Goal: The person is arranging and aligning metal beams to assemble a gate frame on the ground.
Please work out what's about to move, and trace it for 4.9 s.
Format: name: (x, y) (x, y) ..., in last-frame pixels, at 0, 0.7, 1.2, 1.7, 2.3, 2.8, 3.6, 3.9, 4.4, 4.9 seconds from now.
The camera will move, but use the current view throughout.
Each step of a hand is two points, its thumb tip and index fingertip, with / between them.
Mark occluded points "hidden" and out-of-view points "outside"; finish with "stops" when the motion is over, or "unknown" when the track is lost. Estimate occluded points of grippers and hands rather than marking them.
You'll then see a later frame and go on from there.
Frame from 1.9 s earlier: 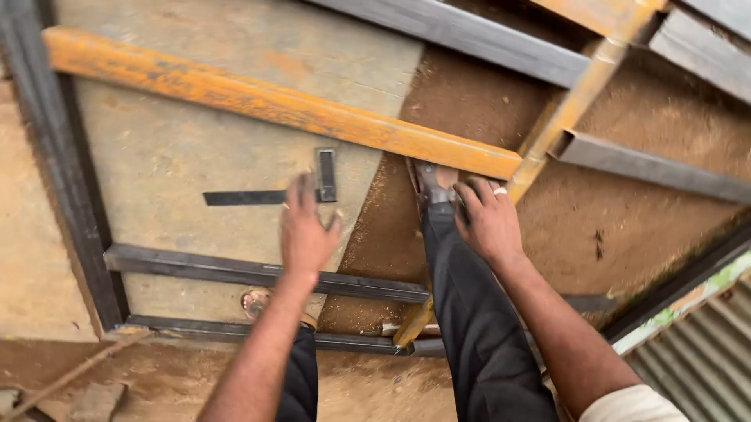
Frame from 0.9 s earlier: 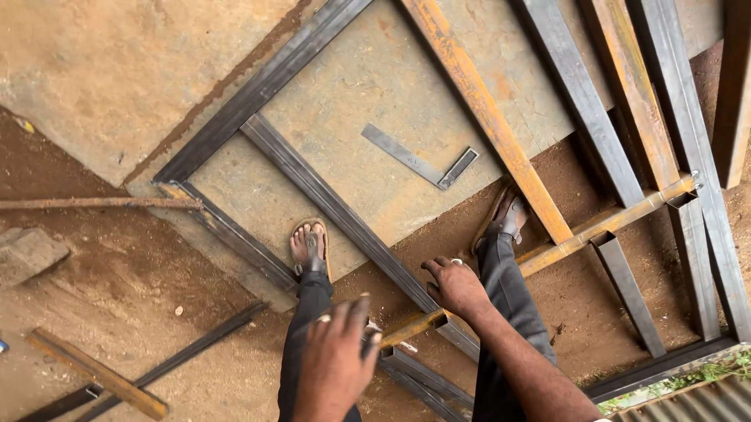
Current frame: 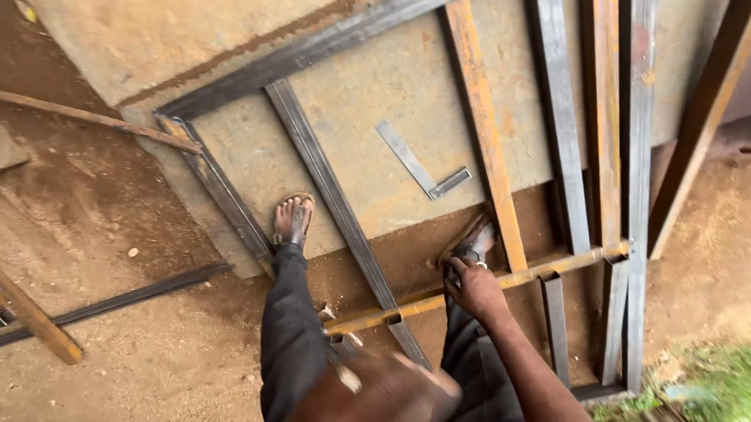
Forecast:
long dark steel tube: (332, 197) (332, 197) (332, 197) (332, 197) (379, 222) (354, 195) (351, 201) (347, 200) (349, 220) (373, 242)
left hand: (383, 368)/(368, 312) (266, 346)/(251, 307) outside/(108, 414) (307, 239)/(295, 226) (381, 197)/(341, 178) (367, 203)/(331, 186) (368, 208)/(330, 189) (366, 211)/(329, 192) (341, 266)/(304, 250) (355, 365)/(330, 338)
right hand: (444, 280)/(446, 258) (413, 306)/(417, 285) (417, 284)/(418, 269) (406, 251)/(413, 235) (383, 282)/(399, 249) (374, 286)/(389, 249) (371, 293)/(390, 255) (372, 293)/(389, 255) (402, 300)/(421, 282) (383, 297)/(397, 273)

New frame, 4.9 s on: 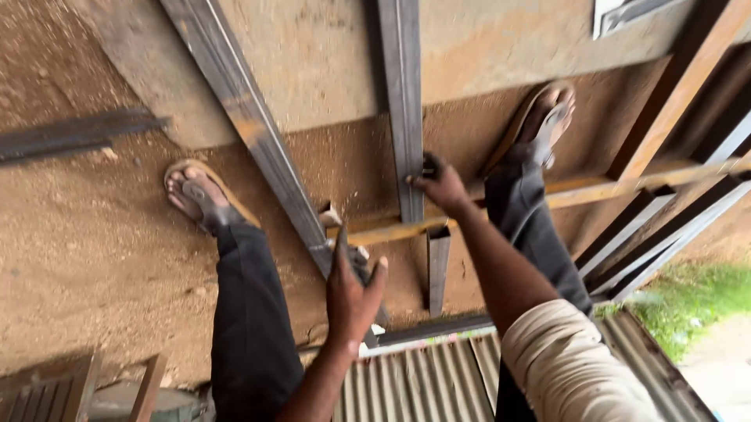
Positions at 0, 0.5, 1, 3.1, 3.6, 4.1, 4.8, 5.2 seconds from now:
long dark steel tube: (404, 94) (411, 107) outside stops
short grey steel tube: (369, 235) (369, 235) (369, 235) hidden outside outside (723, 252) (704, 242)
left hand: (384, 272)/(342, 237) (339, 246)/(296, 213) (295, 223)/(255, 202) unknown
right hand: (407, 187)/(423, 158) (413, 181)/(414, 161) (358, 282)/(368, 261) (697, 362)/(695, 314) outside outside (688, 286)/(706, 260) (672, 275)/(692, 251)

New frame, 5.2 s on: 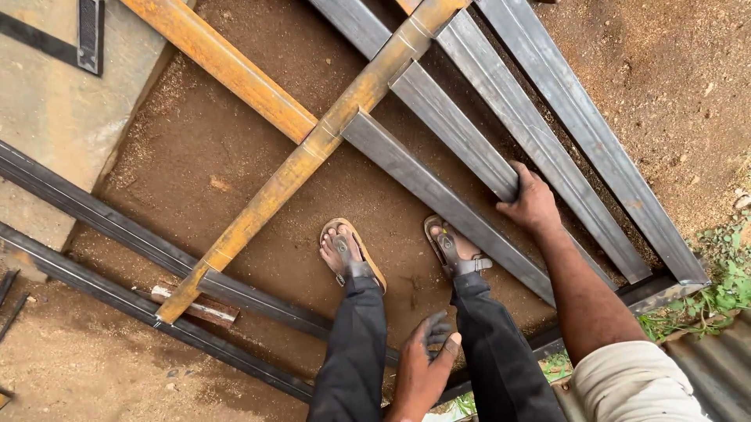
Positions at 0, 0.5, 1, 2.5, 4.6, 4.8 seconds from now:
short grey steel tube: (475, 150) (340, 302) stops
short grey steel tube: (540, 147) (540, 147) (535, 123) (302, 362) stops
short grey steel tube: (446, 205) (446, 205) (446, 205) (401, 192) (250, 290) (250, 290)
left hand: (457, 338)/(441, 313) (459, 339)/(444, 315) (460, 336)/(447, 312) (421, 343)/(413, 318) outside outside
right hand: (497, 206)/(508, 161) (499, 201)/(518, 161) (546, 186)/(567, 132) (434, 243)/(449, 209) unknown

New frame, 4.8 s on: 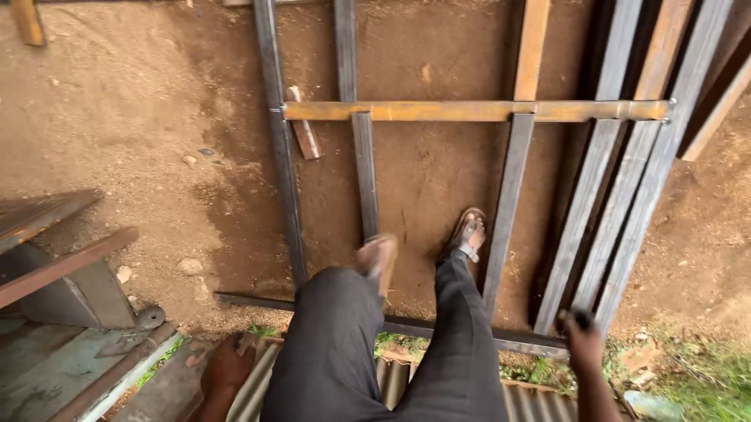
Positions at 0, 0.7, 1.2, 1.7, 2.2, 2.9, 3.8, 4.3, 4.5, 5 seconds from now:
short grey steel tube: (365, 182) (395, 175) (371, 173) (349, 159) (322, 140) (295, 60) stops
left hand: (253, 348)/(239, 336) (326, 221)/(321, 213) (348, 260)/(346, 251) stops
right hand: (557, 317)/(560, 318) (404, 193)/(432, 175) (390, 221)/(410, 211) (386, 219)/(408, 205) (386, 219)/(409, 204) (386, 226)/(413, 210) (470, 332)/(492, 332) (530, 323)/(567, 323) outside outside

